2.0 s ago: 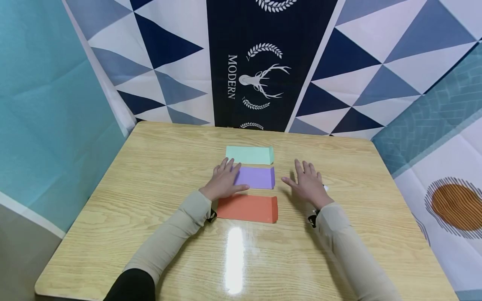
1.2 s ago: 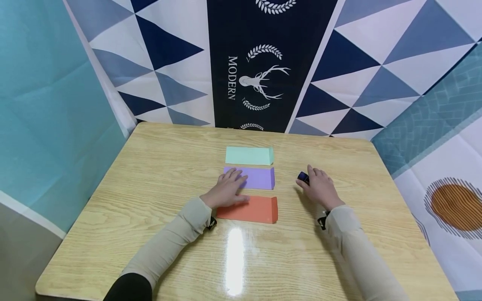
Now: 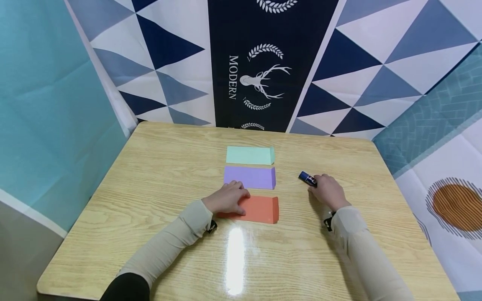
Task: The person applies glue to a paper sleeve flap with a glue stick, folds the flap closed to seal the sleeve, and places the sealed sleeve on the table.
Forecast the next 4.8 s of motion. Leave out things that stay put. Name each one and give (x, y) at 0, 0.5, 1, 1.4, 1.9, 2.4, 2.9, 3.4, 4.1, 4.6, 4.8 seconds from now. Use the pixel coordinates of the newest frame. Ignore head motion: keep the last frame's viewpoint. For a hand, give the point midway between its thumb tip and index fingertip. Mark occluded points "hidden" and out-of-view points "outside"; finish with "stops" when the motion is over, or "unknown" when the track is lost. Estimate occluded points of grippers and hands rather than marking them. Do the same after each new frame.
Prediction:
glue stick: (313, 182) (313, 182) (312, 182) (308, 180) (304, 178) (297, 176) (288, 174) (281, 175) (273, 181) stops
dark blue glue stick cap: (304, 176) (304, 175) (303, 175) (300, 173) (294, 171) (286, 170) (278, 168) (270, 168) (260, 175) stops
left hand: (256, 206) (256, 205) (256, 205) (256, 205) (256, 205) (256, 204) (258, 193) (263, 180) (269, 175) stops
right hand: (319, 184) (320, 187) (318, 185) (314, 183) (310, 180) (302, 179) (294, 176) (287, 177) (276, 184) stops

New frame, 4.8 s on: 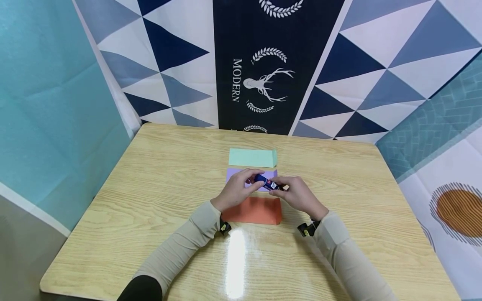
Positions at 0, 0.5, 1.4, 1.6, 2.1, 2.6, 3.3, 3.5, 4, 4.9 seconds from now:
glue stick: (273, 185) (272, 185) (273, 185) (274, 185) (274, 185) (275, 184) (277, 185) (277, 184) (280, 182) (283, 180)
dark blue glue stick cap: (261, 178) (260, 178) (260, 178) (260, 178) (260, 179) (256, 177) (253, 176) (252, 174) (252, 172) (268, 169)
left hand: (272, 178) (271, 180) (272, 176) (273, 179) (272, 180) (268, 179) (264, 177) (263, 175) (262, 172) (278, 169)
right hand: (277, 187) (276, 188) (277, 187) (277, 187) (277, 187) (281, 187) (282, 186) (283, 185) (285, 184) (289, 182)

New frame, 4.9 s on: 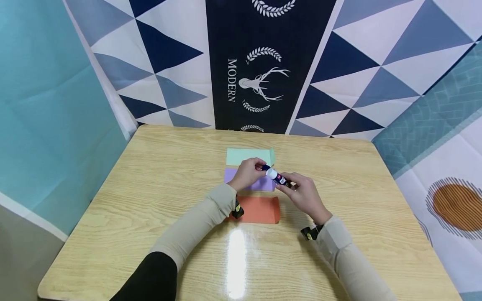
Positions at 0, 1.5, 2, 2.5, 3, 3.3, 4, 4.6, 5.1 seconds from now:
dark blue glue stick cap: (265, 168) hidden hidden hidden hidden hidden (292, 175) stops
left hand: (275, 168) (294, 175) (294, 171) (284, 168) (282, 168) (278, 174) (277, 180) stops

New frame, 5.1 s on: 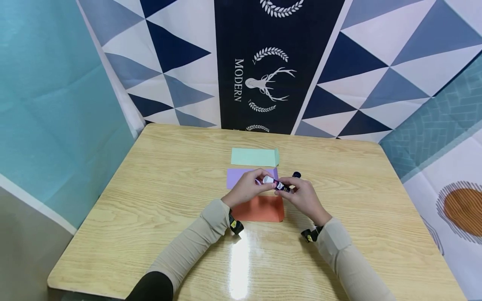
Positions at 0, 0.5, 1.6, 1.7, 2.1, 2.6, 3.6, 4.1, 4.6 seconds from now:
glue stick: (278, 185) (277, 183) (274, 180) (274, 180) (274, 179) stops
left hand: (282, 183) (282, 182) (276, 177) (276, 177) (276, 176) stops

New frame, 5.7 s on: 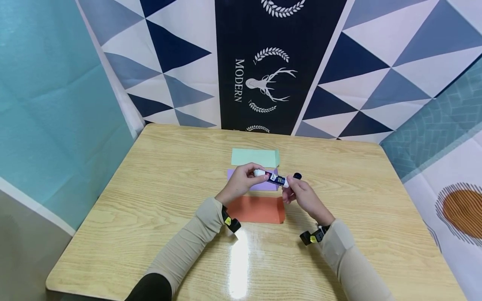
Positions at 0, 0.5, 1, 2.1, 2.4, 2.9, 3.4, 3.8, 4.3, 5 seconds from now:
glue stick: (273, 178) (272, 177) (274, 179) (273, 180) (274, 181) (276, 183) (277, 183) (275, 184) (279, 185) (282, 189)
left hand: (275, 175) (274, 174) (276, 177) (275, 179) (276, 181) (278, 187) (280, 189) (279, 190) (277, 193) (271, 211)
right hand: (293, 184) (290, 182) (294, 183) (292, 182) (292, 180) (291, 176) (285, 179) (281, 184) (286, 183) (290, 184)

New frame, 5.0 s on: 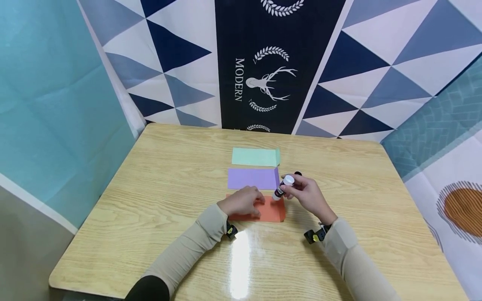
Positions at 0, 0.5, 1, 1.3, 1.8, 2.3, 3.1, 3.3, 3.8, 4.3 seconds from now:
glue stick: (282, 188) (283, 187) (281, 186) (279, 186) (278, 197) (282, 192) (279, 201) (281, 196) (277, 190) (279, 203)
orange paper sleeve: (255, 208) (254, 203) (256, 199) stops
right hand: (290, 183) (291, 181) (287, 183) (284, 183) (281, 197) (285, 192) (283, 201) (285, 195) (281, 191) (283, 204)

